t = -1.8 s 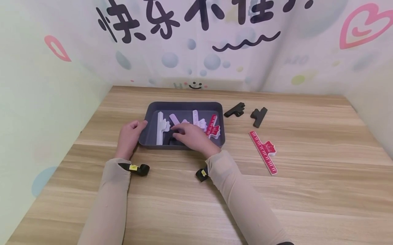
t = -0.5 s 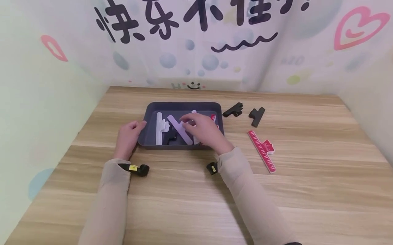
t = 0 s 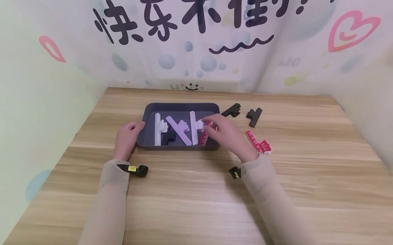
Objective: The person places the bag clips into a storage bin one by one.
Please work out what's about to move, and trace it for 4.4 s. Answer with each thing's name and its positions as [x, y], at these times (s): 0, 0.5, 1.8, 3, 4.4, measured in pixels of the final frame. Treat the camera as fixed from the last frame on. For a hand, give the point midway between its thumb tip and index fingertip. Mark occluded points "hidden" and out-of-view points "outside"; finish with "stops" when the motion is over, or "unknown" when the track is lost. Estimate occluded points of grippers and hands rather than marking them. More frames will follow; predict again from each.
red and white bag clip: [260, 146] [260, 146] [256, 145] [249, 136] [244, 122]
right hand: [203, 124] [239, 122] [253, 138] [249, 133] [246, 120]

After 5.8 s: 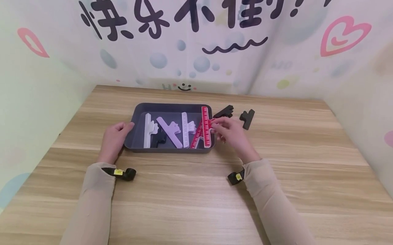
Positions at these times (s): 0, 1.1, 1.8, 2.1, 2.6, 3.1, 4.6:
red and white bag clip: [208, 126] [202, 128] [200, 130] [200, 131] [200, 129] [198, 129] [195, 127]
right hand: [212, 124] [205, 126] [201, 129] [201, 129] [201, 130] [200, 130] [203, 129]

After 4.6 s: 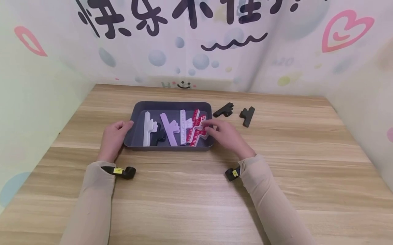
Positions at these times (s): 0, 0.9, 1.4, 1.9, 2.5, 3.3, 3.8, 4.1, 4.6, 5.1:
black bag clip: [247, 116] [247, 116] [247, 116] [247, 116] [247, 116] [245, 115] [239, 115] [239, 115] [237, 115] [236, 118]
right hand: [203, 127] [211, 121] [218, 119] [225, 119] [236, 115] [235, 115] [232, 120] [232, 120] [231, 120] [231, 123]

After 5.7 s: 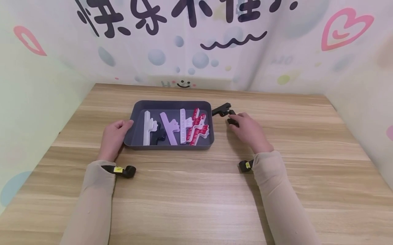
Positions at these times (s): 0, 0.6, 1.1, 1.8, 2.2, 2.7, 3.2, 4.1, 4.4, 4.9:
black bag clip: [233, 119] [232, 121] [232, 124] [233, 127] [235, 128] [232, 124] [226, 122] [213, 119] [207, 119] [198, 125]
right hand: [229, 121] [228, 122] [228, 124] [229, 125] [232, 123] [233, 118] [231, 116] [217, 112] [210, 115] [201, 120]

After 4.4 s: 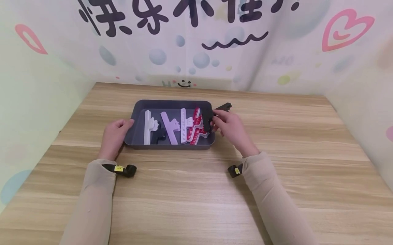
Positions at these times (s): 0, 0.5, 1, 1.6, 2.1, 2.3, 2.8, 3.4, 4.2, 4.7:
black bag clip: [208, 118] [199, 125] [198, 128] [197, 131] [196, 133] [195, 134] [194, 137] stops
right hand: [211, 115] [202, 120] [201, 123] [201, 129] [202, 130] [202, 131] [201, 132] stops

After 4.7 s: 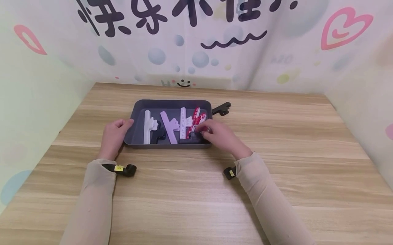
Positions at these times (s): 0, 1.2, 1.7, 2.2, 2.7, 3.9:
right hand: [198, 131] [217, 119] [219, 117] [221, 112] stops

